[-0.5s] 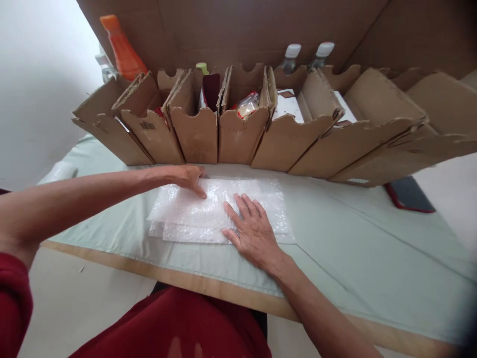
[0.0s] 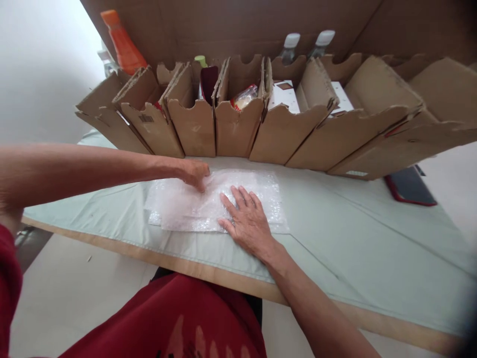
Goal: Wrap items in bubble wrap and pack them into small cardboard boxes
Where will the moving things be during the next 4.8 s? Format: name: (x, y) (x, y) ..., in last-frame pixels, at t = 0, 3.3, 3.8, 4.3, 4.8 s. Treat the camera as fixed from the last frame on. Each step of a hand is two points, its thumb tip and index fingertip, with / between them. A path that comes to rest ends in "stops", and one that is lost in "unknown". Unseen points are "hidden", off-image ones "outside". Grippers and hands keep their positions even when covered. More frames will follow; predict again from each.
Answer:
stack of bubble wrap sheets: (212, 202) (74, 163) (101, 154) stops
cardboard box with red snack packets: (414, 124) (414, 124) (414, 124) (434, 126) (396, 146)
left hand: (202, 192)/(201, 187) (100, 177)/(91, 167) (213, 203)/(218, 186) (213, 209)/(220, 193) (214, 210)/(220, 193)

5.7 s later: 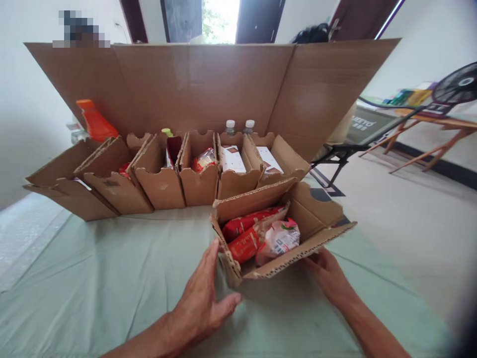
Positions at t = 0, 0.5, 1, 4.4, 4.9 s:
cardboard box with red snack packets: (272, 231) (232, 205) (233, 205) (250, 210) (250, 210)
left hand: (230, 291)/(218, 241) (197, 237)/(195, 230) (193, 241)/(193, 233) (161, 269)/(168, 245) outside
right hand: (294, 252)/(293, 239) (264, 244)/(264, 232) (262, 256)/(265, 236) unknown

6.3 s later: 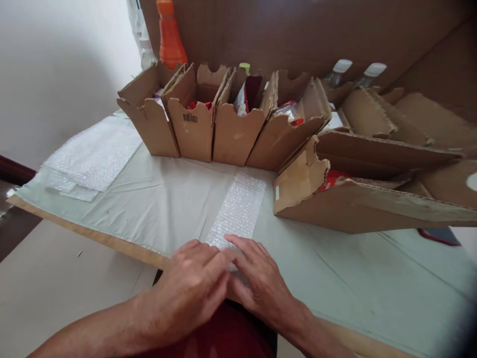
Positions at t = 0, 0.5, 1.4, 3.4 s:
bubble wrap strip: (237, 214) (244, 228) (243, 225) (252, 268)
left hand: (219, 267)/(236, 262) (221, 259)/(227, 233) (223, 255)/(234, 245) (242, 266)/(234, 227)
right hand: (236, 268)/(222, 252) (254, 273)/(254, 255) (253, 261)/(245, 253) (273, 286)/(267, 250)

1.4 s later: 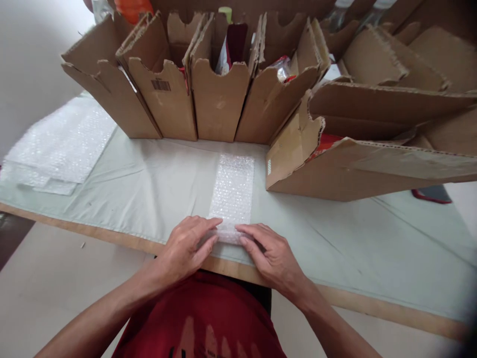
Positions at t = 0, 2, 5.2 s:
cardboard box with red snack packets: (365, 147) (365, 147) (409, 164)
bubble wrap strip: (232, 202) (242, 244) (281, 185)
left hand: (213, 235)/(223, 223) (231, 243)/(223, 205) (263, 229)/(248, 176)
right hand: (244, 237)/(235, 230) (262, 259)/(258, 225) (413, 230)/(378, 213)

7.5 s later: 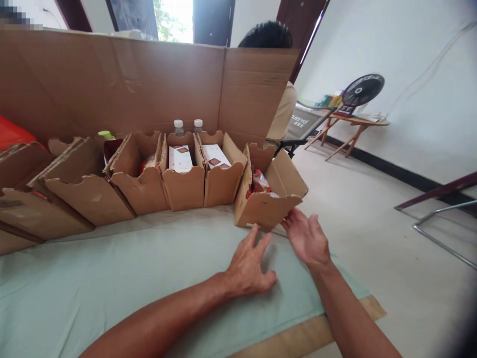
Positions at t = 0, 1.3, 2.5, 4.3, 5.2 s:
cardboard box with red snack packets: (268, 191) (255, 166) stops
cardboard box with white carton: (221, 169) (219, 168) (143, 216) (122, 210) (122, 210)
bubble wrap strip: hidden hidden hidden outside (51, 324)
left hand: (272, 280)/(267, 236) (208, 354)/(216, 335) (112, 256)/(105, 231) outside outside/(52, 329)
right hand: (306, 212)/(281, 204) (223, 181)/(218, 179) (179, 238)/(186, 216) (105, 295)/(91, 276) (71, 354)/(68, 339)

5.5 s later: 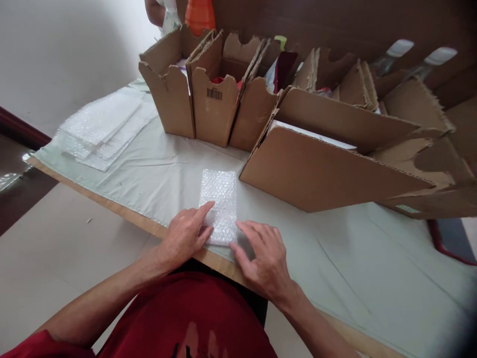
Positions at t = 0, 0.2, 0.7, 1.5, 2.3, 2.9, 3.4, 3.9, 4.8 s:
cardboard box with white carton: (332, 156) (332, 156) (332, 156) (332, 156) (332, 156) (332, 156) (332, 156) (318, 179) (259, 178)
bubble wrap strip: (218, 208) (217, 206) (220, 202) (221, 207) (322, 205) (380, 165) (371, 188) (362, 211) (309, 205)
left hand: (205, 224)/(212, 203) (207, 226)/(214, 210) (206, 212)/(211, 203) (202, 219)/(196, 197) (224, 224)/(224, 200) (223, 231)/(231, 224) (222, 218)/(226, 201) (258, 194)/(250, 176) (202, 209)/(194, 193)
right hand: (233, 238)/(233, 223) (229, 241)/(221, 236) (230, 233)/(224, 221) (236, 221)/(228, 214) (362, 221)/(348, 204) (384, 155)/(381, 160) outside (340, 225)/(334, 213) (306, 232)/(305, 213)

